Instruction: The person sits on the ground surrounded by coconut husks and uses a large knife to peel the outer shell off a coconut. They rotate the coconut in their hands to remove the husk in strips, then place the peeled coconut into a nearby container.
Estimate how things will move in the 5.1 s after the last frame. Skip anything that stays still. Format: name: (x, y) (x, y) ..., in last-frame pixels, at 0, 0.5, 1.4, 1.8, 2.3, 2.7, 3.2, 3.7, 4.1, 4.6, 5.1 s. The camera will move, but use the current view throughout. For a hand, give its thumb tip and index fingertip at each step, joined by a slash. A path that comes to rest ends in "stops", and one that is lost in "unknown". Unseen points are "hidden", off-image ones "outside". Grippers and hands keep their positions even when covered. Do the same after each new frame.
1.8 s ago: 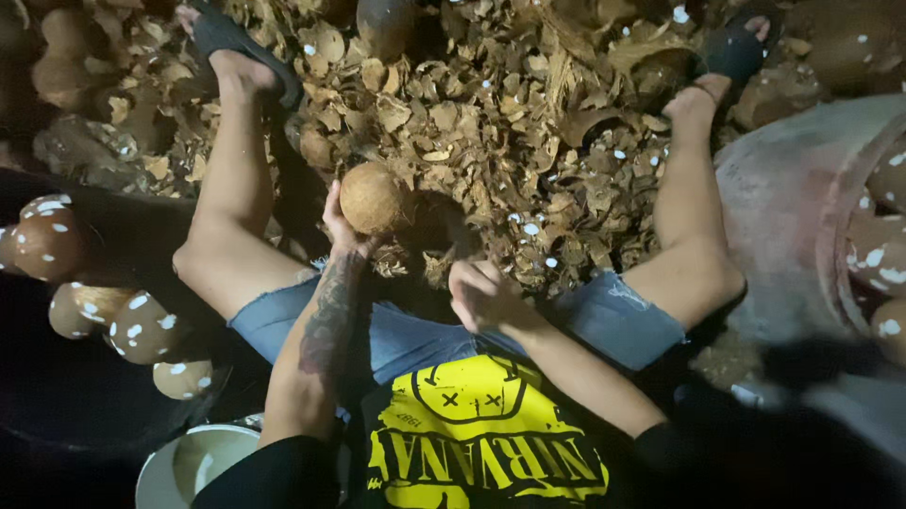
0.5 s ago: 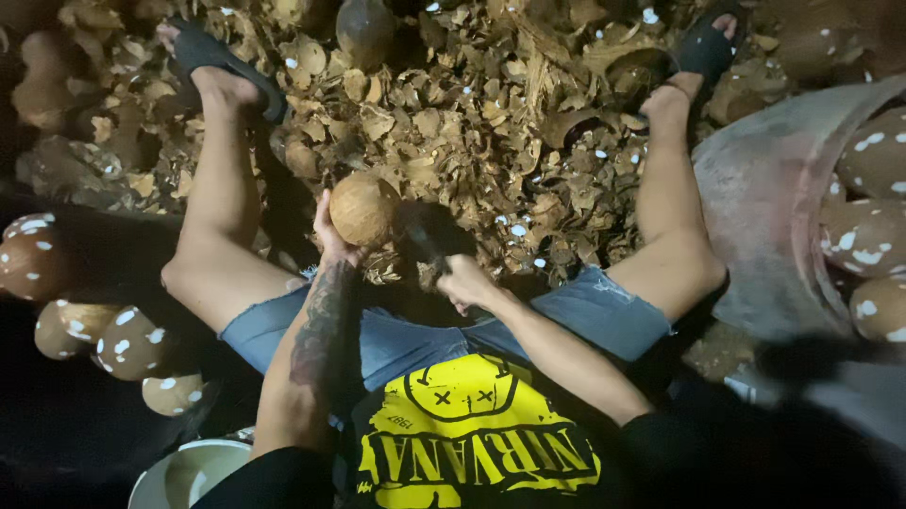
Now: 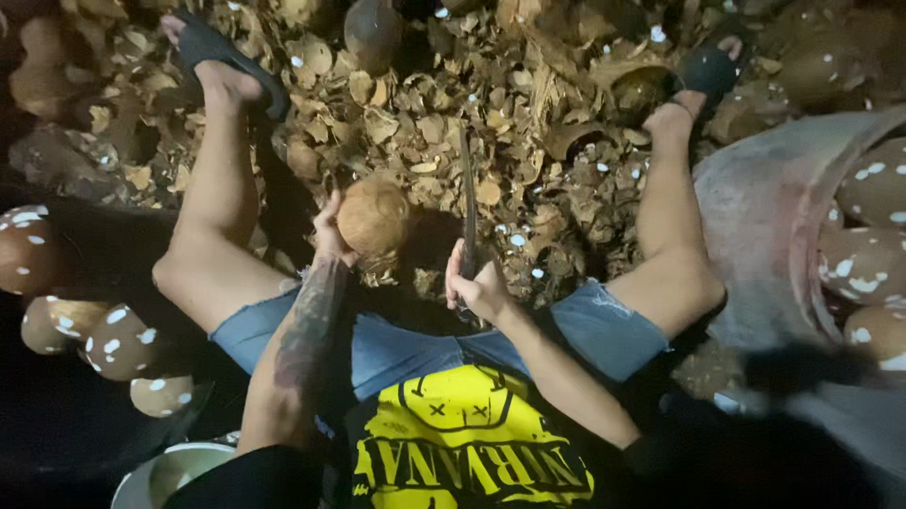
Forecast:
round light-brown coconut: (372, 216) (415, 178) (386, 167) (389, 169) (391, 162) (397, 158) (390, 146) (392, 144) (391, 156) stops
large dark-handled knife: (469, 215) (473, 211) (434, 196) (440, 206) (436, 198) (452, 177) (431, 184) (445, 181) (436, 187) (438, 190) (447, 188)
left hand: (333, 179)/(370, 176) (414, 141)/(425, 158) (344, 147)/(360, 139) (352, 146)/(369, 135) (354, 126)/(367, 132) (374, 139)/(377, 117) (356, 110)/(365, 131) (349, 112)/(365, 131) (343, 123)/(359, 136) stops
right hand: (448, 282)/(455, 290) (460, 256)/(459, 264) (443, 249)/(454, 246) (447, 255)/(451, 256) (444, 252)/(449, 247) (448, 245)/(452, 247) (448, 237)/(450, 232) (454, 230)/(458, 236) (442, 228)/(447, 230) (444, 232)/(449, 239) (449, 231)/(452, 239)

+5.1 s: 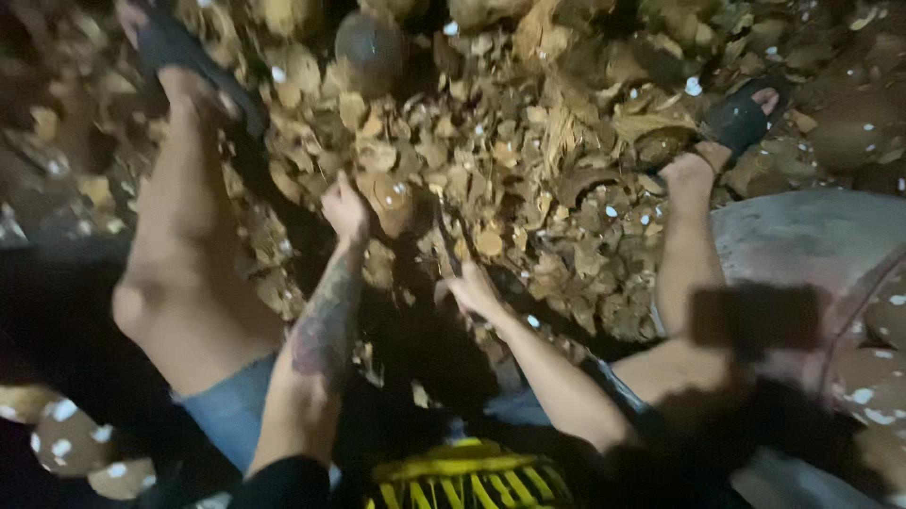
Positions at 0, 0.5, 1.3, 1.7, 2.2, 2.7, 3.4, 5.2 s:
round light-brown coconut: (386, 201) (386, 221) (364, 298) (357, 282) (357, 281) (364, 297) (375, 269) (380, 275)
large dark-handled knife: (447, 243) (474, 251) (470, 329) (437, 351) (500, 388) (515, 344) (471, 331) (434, 316)
left hand: (342, 171)/(359, 178) (381, 208)/(371, 183) (313, 278)/(354, 252) (312, 264)/(347, 247) (308, 269)/(343, 243) (319, 289)/(352, 266) (331, 257)/(363, 232) (340, 270)/(365, 246)
right hand: (447, 292)/(449, 300) (456, 299)/(456, 306) (460, 373)/(463, 390) (475, 400)/(478, 409) (436, 410)/(448, 419) (463, 417)/(469, 427) (455, 384)/(472, 400) (454, 383)/(467, 404)

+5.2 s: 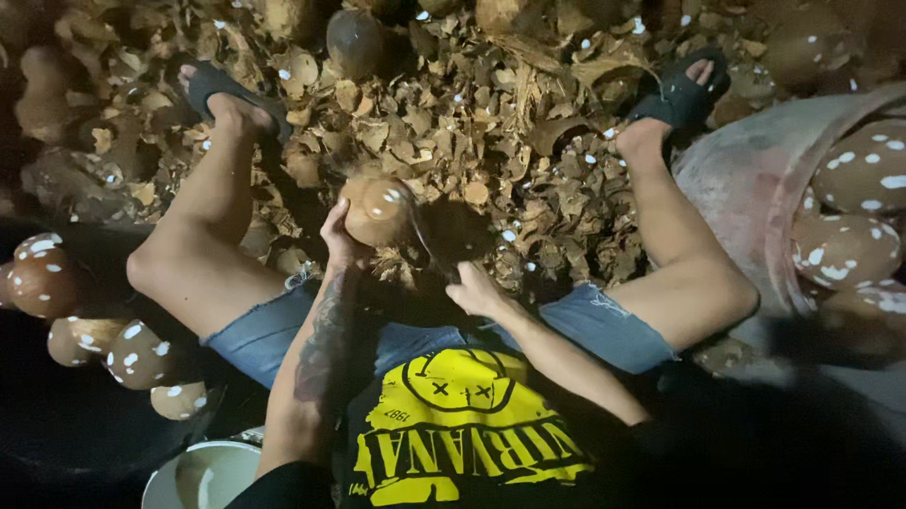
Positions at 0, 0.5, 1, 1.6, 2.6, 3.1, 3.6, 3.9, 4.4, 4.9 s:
round light-brown coconut: (377, 209) (374, 216) (371, 217) (360, 215) (344, 211) (354, 221) (365, 218) (370, 220) (355, 212) (360, 216)
large dark-handled knife: (426, 243) (416, 249) (513, 311) (503, 287) (429, 223) (429, 244) (422, 242) (416, 250) (489, 367) (443, 300)
left hand: (341, 202)/(362, 188) (340, 199)/(367, 187) (345, 202)/(367, 194) (333, 208)/(351, 198) (291, 204)/(331, 187) (339, 217)/(369, 197) (322, 202)/(360, 197) (338, 205)/(353, 186) (317, 197)/(347, 185) (321, 199)/(346, 187)
right hand: (450, 301)/(463, 317) (457, 326)/(455, 305) (448, 308)/(455, 313) (443, 301)/(445, 301) (452, 293)/(457, 295) (446, 295)/(452, 297) (444, 301)/(458, 305) (440, 315)/(447, 319) (452, 336)/(457, 339) (449, 335)/(452, 339)

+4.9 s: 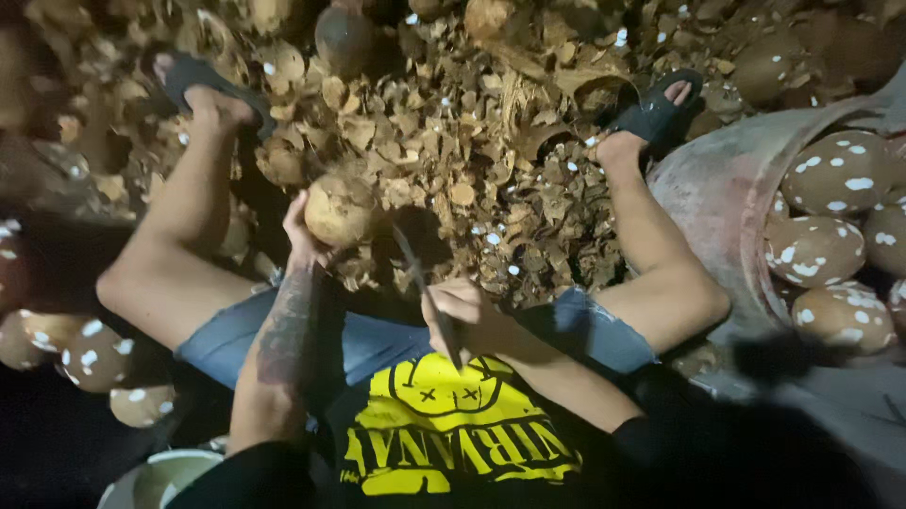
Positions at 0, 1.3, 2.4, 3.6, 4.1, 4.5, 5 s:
round light-brown coconut: (341, 211) (336, 210) (340, 205) (352, 211) (359, 214) stops
large dark-handled knife: (426, 294) (399, 243) (405, 243) (389, 234) (455, 327) (432, 229) (413, 240)
left hand: (302, 191)/(328, 182) (298, 198)/(326, 186) (302, 193)/(329, 183) (324, 197)/(340, 184) (323, 196)/(343, 188) (315, 195)/(355, 188) (323, 188)/(356, 184)
right hand: (432, 330)/(435, 334) (417, 302)/(429, 303) (418, 300)/(429, 304) (417, 294)/(427, 296) (424, 305)/(427, 299) (429, 292)/(437, 299) (424, 288)/(431, 295)

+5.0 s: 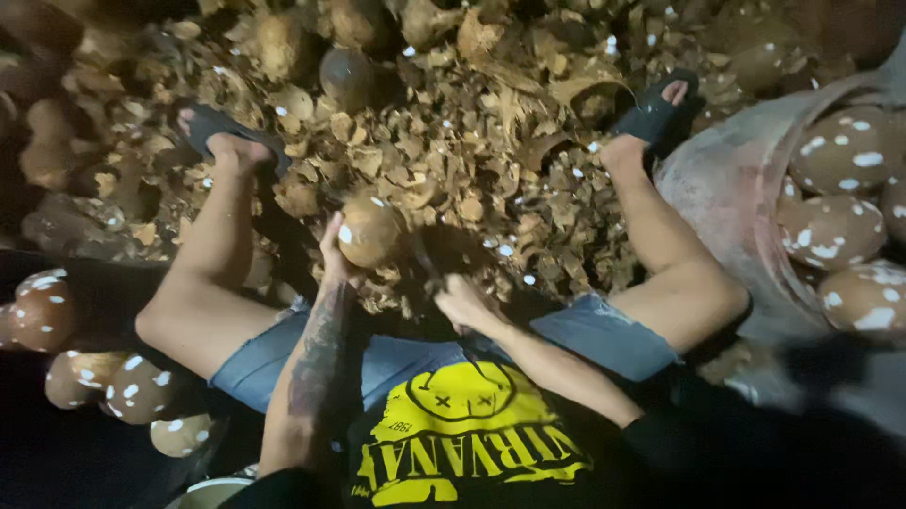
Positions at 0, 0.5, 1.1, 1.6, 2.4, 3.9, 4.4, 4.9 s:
round light-brown coconut: (371, 232) (365, 236) (365, 237) (370, 236) (348, 227) (361, 240) (350, 227) (368, 229)
large dark-handled knife: (423, 256) (411, 258) (421, 262) (441, 264) (445, 245) (396, 261) (423, 213) (546, 306)
left hand: (334, 215)/(366, 208) (333, 220)/(358, 214) (327, 224)/(355, 215) (336, 217)/(362, 216) (304, 223)/(338, 211) (333, 221)/(355, 218) (319, 227)/(330, 216) (336, 212)/(363, 210)
right hand: (438, 302)/(446, 308) (434, 307)/(436, 304) (437, 311)/(446, 312) (442, 302)/(446, 307) (452, 303)/(456, 311) (436, 320)/(440, 309) (415, 301)/(423, 298) (461, 323)/(467, 330)

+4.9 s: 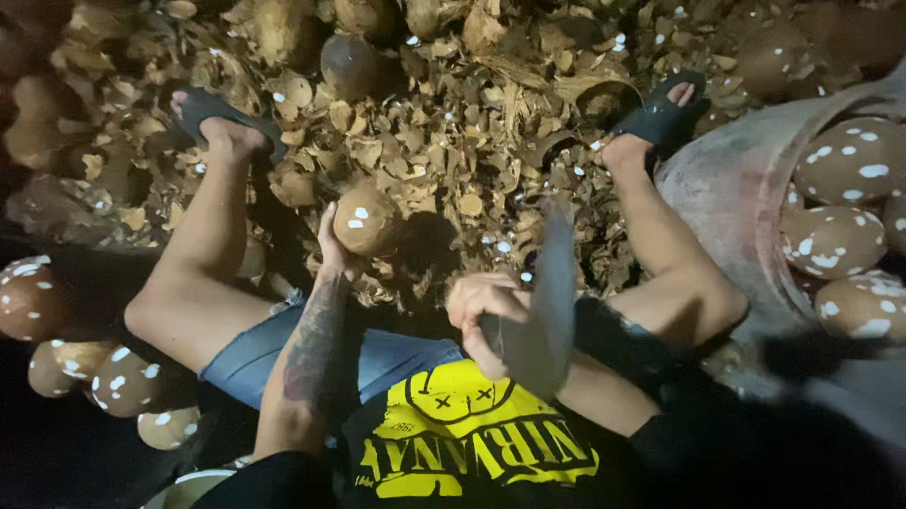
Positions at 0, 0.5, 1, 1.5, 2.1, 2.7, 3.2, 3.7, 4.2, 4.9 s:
large dark-handled knife: (546, 311) (426, 250) (429, 249) (523, 248) (416, 258) (425, 250) (413, 255) (488, 338) (429, 252) (463, 279)
right hand: (459, 324)/(465, 331) (435, 313)/(443, 314) (444, 305)/(448, 308) (452, 317)/(461, 317) (437, 310)/(442, 316) (436, 303)/(433, 305) (442, 317)/(447, 317) (445, 311)/(451, 316) (445, 321)/(453, 320) (451, 296)/(466, 311)

